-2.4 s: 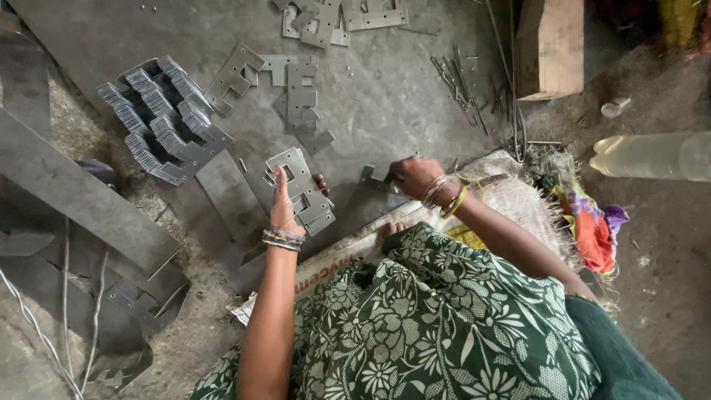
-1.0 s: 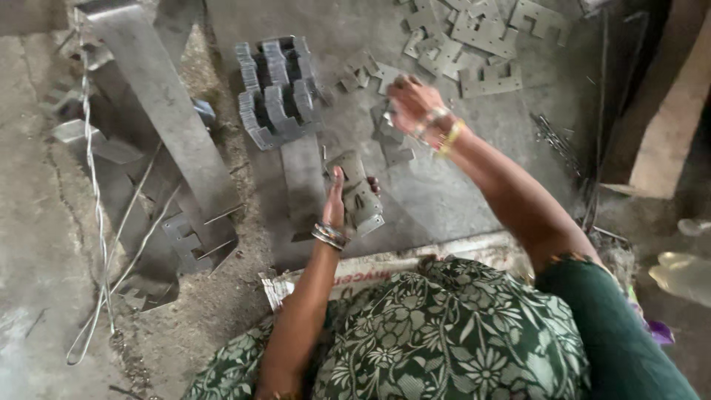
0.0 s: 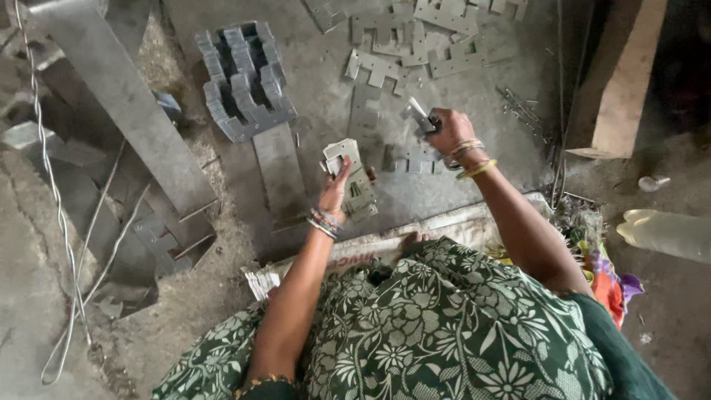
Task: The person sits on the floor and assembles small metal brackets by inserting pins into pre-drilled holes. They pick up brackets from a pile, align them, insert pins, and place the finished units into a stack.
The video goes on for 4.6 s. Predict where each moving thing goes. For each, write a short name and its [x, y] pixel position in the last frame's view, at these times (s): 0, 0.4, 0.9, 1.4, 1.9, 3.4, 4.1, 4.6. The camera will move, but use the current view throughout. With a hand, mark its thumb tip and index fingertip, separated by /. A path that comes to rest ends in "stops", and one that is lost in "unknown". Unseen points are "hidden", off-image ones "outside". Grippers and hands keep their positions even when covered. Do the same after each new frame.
small bunch of E-shaped metal plates: [351, 180] [355, 176] [351, 178] [342, 180] [354, 180] [358, 178] [364, 166] [361, 166]
left hand: [340, 156]/[355, 157] [348, 159]/[346, 157] [332, 154]/[332, 153] [330, 156]/[348, 156] [333, 156]/[360, 162] [356, 161]/[362, 153] [376, 162]/[375, 155] [370, 156]/[364, 146]
right hand: [417, 143]/[423, 130] [418, 169]/[421, 140] [400, 139]/[383, 126] [405, 132]/[389, 123] [378, 96]/[374, 53] [397, 162]/[401, 143] [381, 182]/[391, 164] [401, 167]/[405, 155]

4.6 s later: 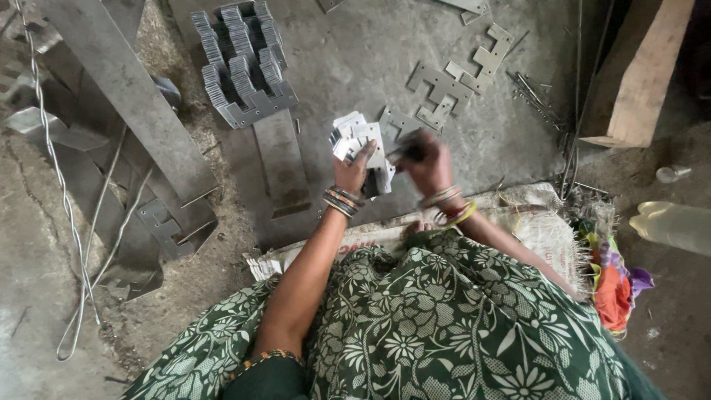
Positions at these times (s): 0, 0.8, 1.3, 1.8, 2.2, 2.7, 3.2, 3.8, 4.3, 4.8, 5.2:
small bunch of E-shaped metal plates: [364, 153] [354, 167] [363, 171] [358, 170] [361, 163] [362, 163] [363, 167] [364, 171] [363, 170] [370, 162] [395, 173]
left hand: [373, 143]/[368, 132] [357, 154]/[353, 144] [340, 140]/[375, 145] [341, 145]/[370, 139] [345, 148]/[359, 147] [330, 142]/[326, 130] [332, 141]/[358, 143] [335, 144]/[374, 155] [338, 144]/[369, 148] [385, 163]/[382, 147] [394, 162]/[392, 160]
right hand: [405, 155]/[408, 142] [409, 137]/[409, 125] [438, 113]/[456, 70] [441, 99]/[467, 79] [429, 103]/[461, 71] [417, 142]/[410, 129] [426, 147]/[419, 141] [457, 143]/[467, 135] [481, 138]/[489, 135] [431, 159]/[446, 144] [396, 186]/[407, 146]

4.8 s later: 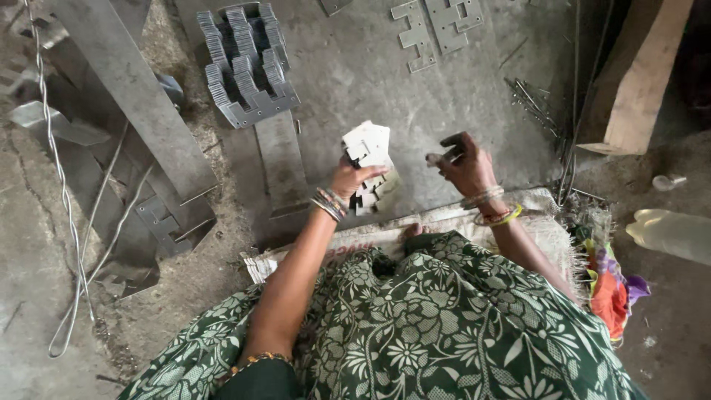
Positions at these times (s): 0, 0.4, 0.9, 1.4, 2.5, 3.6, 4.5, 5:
small bunch of E-shaped metal plates: [370, 164] [395, 176] [376, 171] [374, 172] [378, 163] [281, 95] hidden hidden
large stack of E-shaped metal plates: [247, 64] [247, 64] [247, 64] [247, 64] [253, 48] [256, 51] [254, 52] [250, 48]
left hand: [385, 165]/[381, 150] [393, 165]/[391, 163] [331, 157]/[343, 137] [353, 148]/[362, 136] [267, 100]/[208, 48] [319, 212]/[315, 210] [202, 56]/[210, 33] [177, 5]/outside
right hand: [430, 162]/[445, 148] [395, 189]/[406, 149] [388, 187]/[401, 146] [387, 186]/[386, 155] [379, 183]/[379, 155] [288, 113]/[265, 74] [274, 102]/[300, 23] [252, 69]/outside

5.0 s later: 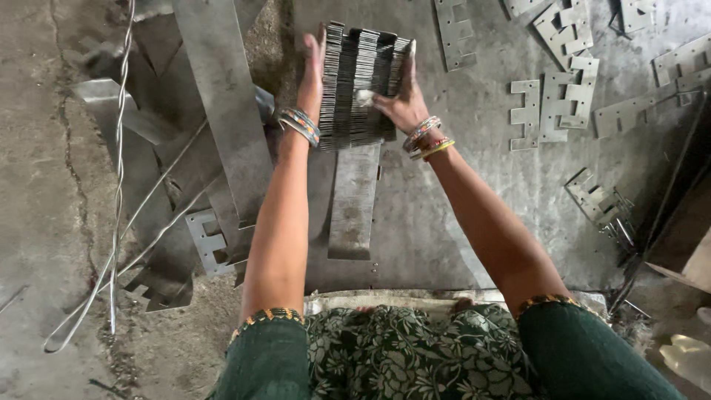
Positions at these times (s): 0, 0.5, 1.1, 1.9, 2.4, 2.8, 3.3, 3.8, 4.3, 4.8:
long two-pronged wire hook: [664, 200] [664, 195] [663, 191] [710, 175] [617, 141] [692, 96] outside [689, 36] outside [583, 94]
loose pile of E-shaped metal plates: [567, 72] [567, 72] [567, 72] [567, 72] [566, 50] [561, 56] [561, 56] [561, 56] [561, 56] [558, 44]
left hand: [302, 21]/[330, 2] [323, 34]/[302, 4] [383, 228]/[398, 201] [278, 238]/[281, 202] [298, 248]/[298, 213] [367, 243]/[385, 200] [393, 213]/[402, 144] [389, 216]/[400, 151] [394, 219]/[401, 152] [397, 208]/[410, 146]
right hand: [349, 100]/[404, 25] [429, 142]/[447, 88] [594, 260]/[622, 254] [621, 216]/[648, 210] [550, 206]/[562, 194] [601, 153]/[618, 147] outside [602, 100]/[601, 104] outside [533, 193]/[548, 180]

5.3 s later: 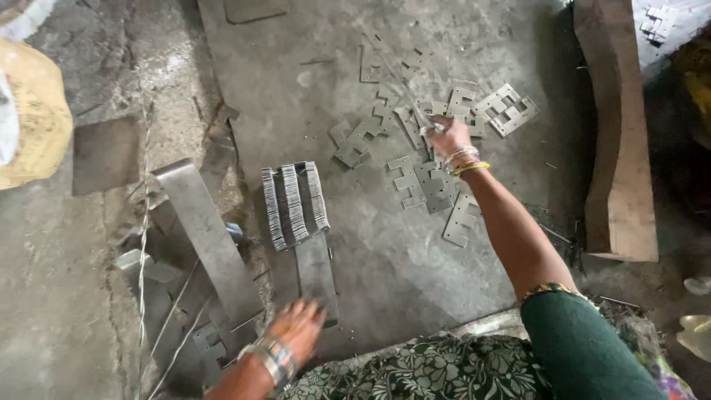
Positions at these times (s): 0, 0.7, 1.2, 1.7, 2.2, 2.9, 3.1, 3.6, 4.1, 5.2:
long two-pronged wire hook: [402, 87] [406, 237] [451, 276] [567, 234] [511, 237] [475, 242] [465, 211] [457, 202] [437, 122] [557, 228]
E-shaped metal plate: [350, 147] [350, 147] [387, 135] [383, 146] stops
loose pile of E-shaped metal plates: [433, 139] [441, 143] [444, 155] [446, 155] [440, 165] [437, 171] [433, 173] [437, 171] [429, 174] [440, 176]
left hand: [313, 353]/[322, 307] outside/[306, 354] outside/[308, 366] outside/[303, 369] outside/[311, 365] outside/[304, 366] outside/[308, 367] outside/[305, 363] outside/[305, 363] outside/[295, 366]
right hand: [436, 140]/[443, 124] [464, 223]/[469, 202] [498, 255]/[506, 237] [517, 224]/[529, 213] [496, 226]/[510, 211] [484, 237]/[495, 218] [476, 223]/[486, 202] [472, 228]/[481, 210] [448, 155]/[458, 136] [504, 256]/[521, 239]

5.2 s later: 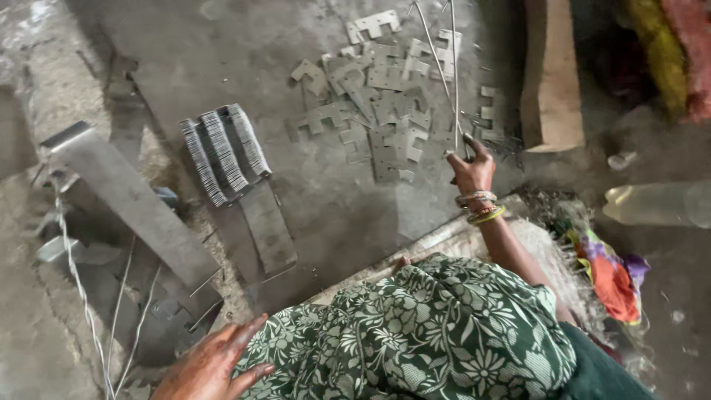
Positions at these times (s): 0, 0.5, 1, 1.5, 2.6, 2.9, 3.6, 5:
long two-pronged wire hook: [448, 78] [453, 112] [526, 78] [518, 83] stops
E-shaped metal plate: [492, 111] [492, 111] [492, 111] [492, 111] [470, 103] [361, 194] [342, 218] [346, 208]
left hand: [267, 368]/[262, 313] [267, 361]/[267, 308] [257, 369]/[257, 319] [253, 383]/[250, 331] [312, 283]/[309, 253] [339, 177]/[359, 177] [343, 209]/[342, 201] [332, 198]/[334, 195]
right hand: [452, 171]/[465, 151] [455, 193]/[468, 173] [503, 155]/[514, 142] [492, 118]/[505, 108] [455, 121]/[461, 119] [448, 147]/[448, 131] [490, 140]/[492, 133] [394, 158]/[390, 139]

